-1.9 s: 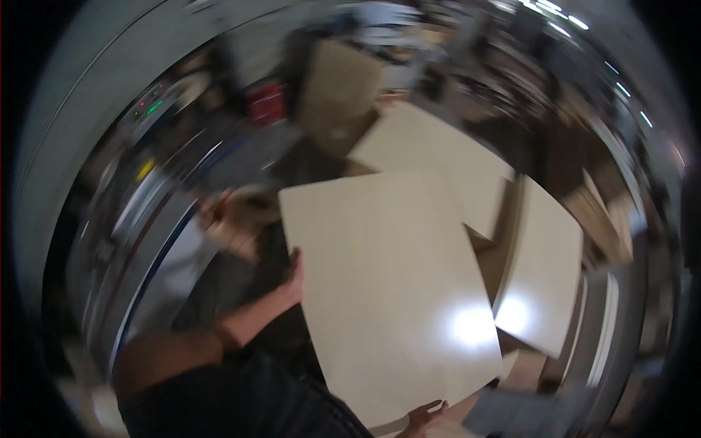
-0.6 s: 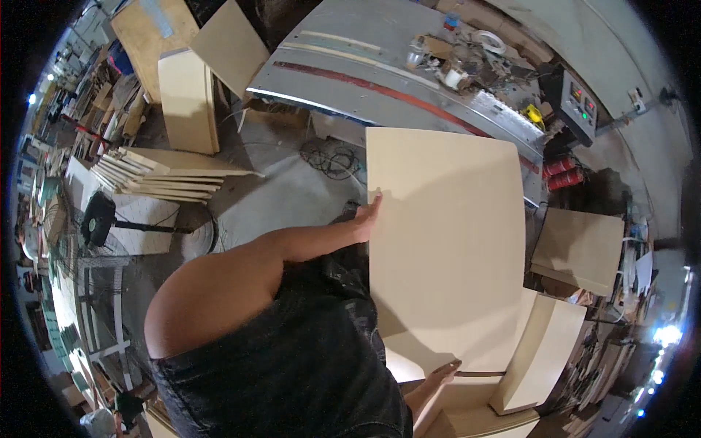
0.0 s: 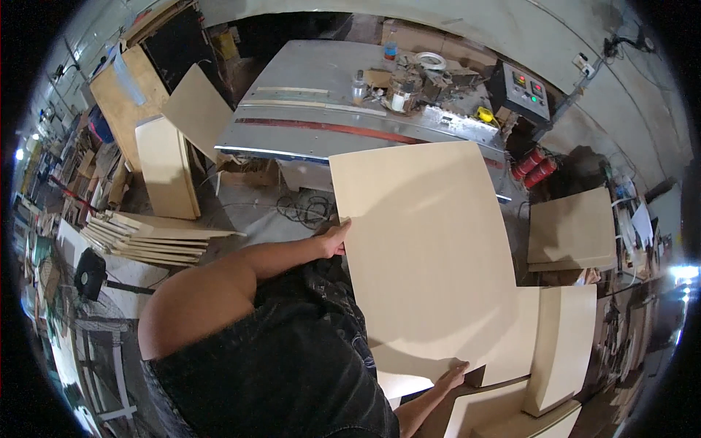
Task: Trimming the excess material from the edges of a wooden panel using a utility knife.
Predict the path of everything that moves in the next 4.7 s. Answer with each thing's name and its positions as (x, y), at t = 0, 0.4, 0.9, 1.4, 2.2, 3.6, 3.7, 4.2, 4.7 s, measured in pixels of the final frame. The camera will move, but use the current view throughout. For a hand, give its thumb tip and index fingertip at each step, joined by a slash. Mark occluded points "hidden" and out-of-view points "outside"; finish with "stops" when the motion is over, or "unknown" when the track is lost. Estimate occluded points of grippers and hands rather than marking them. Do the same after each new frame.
large light wooden panel: (427, 258) (421, 251) (412, 240) (406, 234) (410, 221) (356, 202) (353, 204) (326, 191) (304, 189)
left hand: (350, 220)/(356, 231) (343, 211)/(346, 225) (343, 209)/(344, 214) (338, 209)/(339, 218) (349, 182)/(349, 193) (329, 105)/(335, 97) (325, 108)/(327, 100) (348, 110)/(349, 100) (341, 103)/(340, 92)
right hand: (469, 361)/(457, 363) (453, 365)/(437, 367) (443, 374)/(445, 375) (431, 386)/(435, 387) (423, 382)/(436, 385) (367, 397)/(378, 397) (361, 395)/(373, 403) (328, 353)/(338, 357) (296, 344)/(308, 360)

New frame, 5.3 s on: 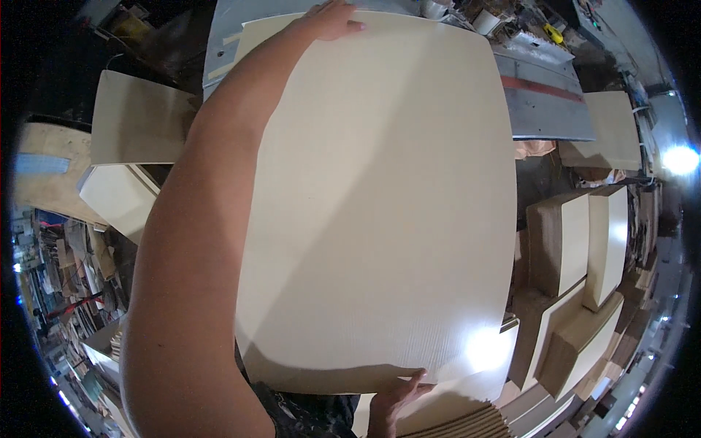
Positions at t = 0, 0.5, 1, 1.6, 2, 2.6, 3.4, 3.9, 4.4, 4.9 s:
large light wooden panel: (378, 197) (339, 197) (324, 205) (337, 199) (354, 191) (362, 170) (345, 128) (333, 117) (324, 111) (311, 114)
left hand: (359, 28)/(350, 11) (195, 237)/(191, 230) (201, 294)/(202, 289) (256, 318)/(245, 309) (300, 314)/(295, 309) (244, 239)/(239, 236) (195, 74)/(191, 84) (180, 78)/(177, 84) (165, 85)/(163, 92) (147, 107)/(146, 113)
right hand: (405, 377)/(435, 373) (382, 375)/(406, 376) (374, 374)/(402, 375) (422, 352)/(443, 344) (424, 344)/(427, 334) (416, 350)/(399, 361) (428, 331)/(416, 339) (428, 313)/(413, 326) (434, 298)/(422, 319) (435, 282)/(427, 291)

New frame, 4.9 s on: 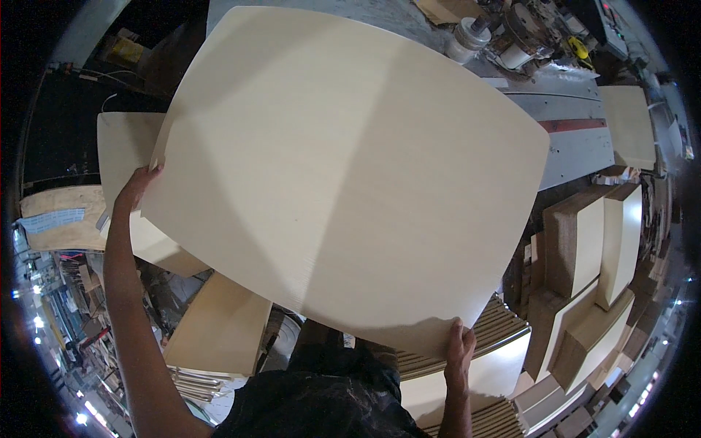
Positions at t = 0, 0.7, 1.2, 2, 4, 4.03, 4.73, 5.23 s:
large light wooden panel: (342, 173) (328, 177) (317, 183) (297, 201) (317, 172) (315, 171) (295, 147) (285, 142)
left hand: (161, 165)/(160, 166) (148, 198)/(151, 202) (144, 223)/(149, 225) (143, 278)/(144, 273) (206, 311)/(218, 310) (206, 313)/(218, 311) (210, 314)/(222, 311) (211, 317)/(226, 315)
right hand: (459, 322)/(452, 324) (458, 309)/(455, 309) (455, 302)/(452, 301) (444, 297)/(449, 291) (440, 177)/(463, 151) (440, 175)/(462, 149) (423, 145)/(441, 118) (403, 125)/(416, 97)

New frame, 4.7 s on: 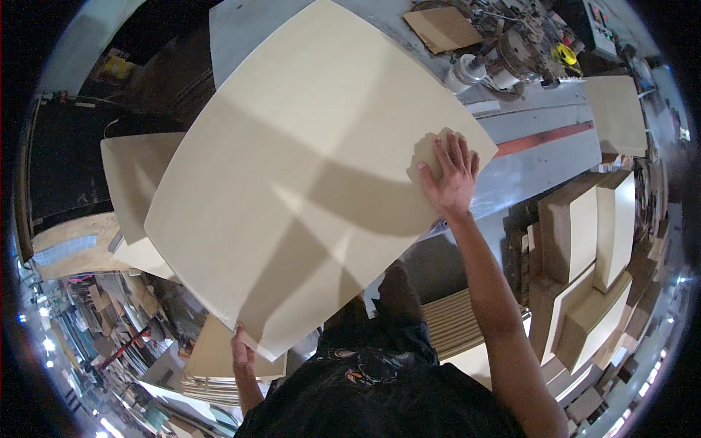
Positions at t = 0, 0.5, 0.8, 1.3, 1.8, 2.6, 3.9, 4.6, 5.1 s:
large light wooden panel: (309, 170) (299, 166) (291, 166) (275, 167) (265, 168) (263, 199) (403, 410) (262, 318) (249, 216)
left hand: (238, 324)/(248, 320) (239, 327)/(251, 323) (241, 330)/(253, 326) (248, 336)/(262, 330) (265, 340)/(274, 332) (219, 371)/(222, 367) (208, 396)/(200, 381) (79, 341)/(144, 330) unknown
right hand: (424, 165)/(440, 139) (406, 148)/(417, 122) (394, 141)/(405, 113) (374, 129)/(380, 100) (390, 88)/(418, 82) (411, 88)/(392, 67) (568, 385)/(573, 367) unknown

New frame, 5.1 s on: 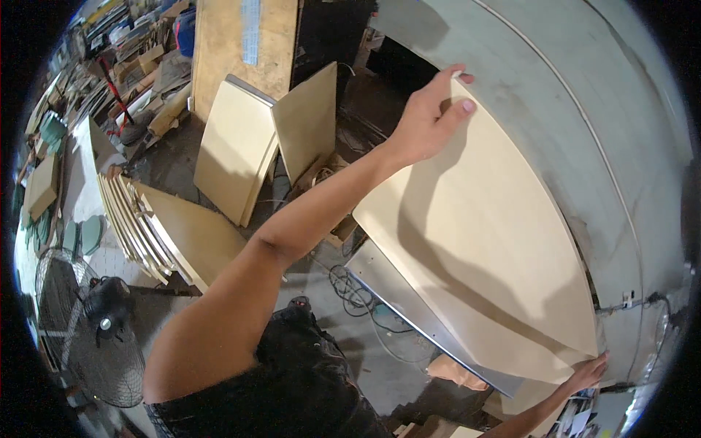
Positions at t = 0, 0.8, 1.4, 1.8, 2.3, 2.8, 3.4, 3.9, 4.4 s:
large light wooden panel: (487, 241) (550, 307) (544, 308) (552, 342) (515, 291) (512, 286) (493, 330) (461, 405) outside
left hand: (472, 106)/(461, 75) (460, 68)/(453, 56) (419, 42)/(420, 31) unknown
right hand: (606, 353)/(605, 352) (592, 375)/(591, 389) (595, 353)/(603, 354) (597, 348)/(602, 349) (575, 352)/(579, 353) (540, 351)/(533, 348) (513, 403)/(505, 401) outside outside

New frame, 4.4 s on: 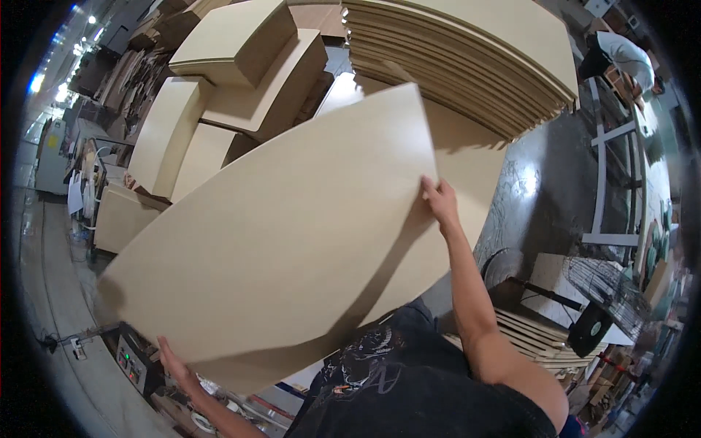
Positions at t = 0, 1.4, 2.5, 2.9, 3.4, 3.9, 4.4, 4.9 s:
large light wooden panel: (290, 241) (403, 171) (407, 174) (410, 175) (409, 171) (408, 168) (408, 170) (389, 172)
left hand: (161, 338)/(169, 331) (339, 134)/(319, 140) (325, 138)/(309, 138) (322, 141)/(303, 137) (325, 140)/(308, 138) (323, 138)/(305, 137) (321, 138)/(306, 138) (307, 194)/(281, 197)
right hand: (423, 180)/(427, 189) (505, 225)/(501, 231) (502, 208)/(506, 217) (515, 161)/(520, 160) (519, 166)/(519, 163) (511, 168)/(516, 163) (513, 167)/(518, 165) (493, 225)/(496, 228)

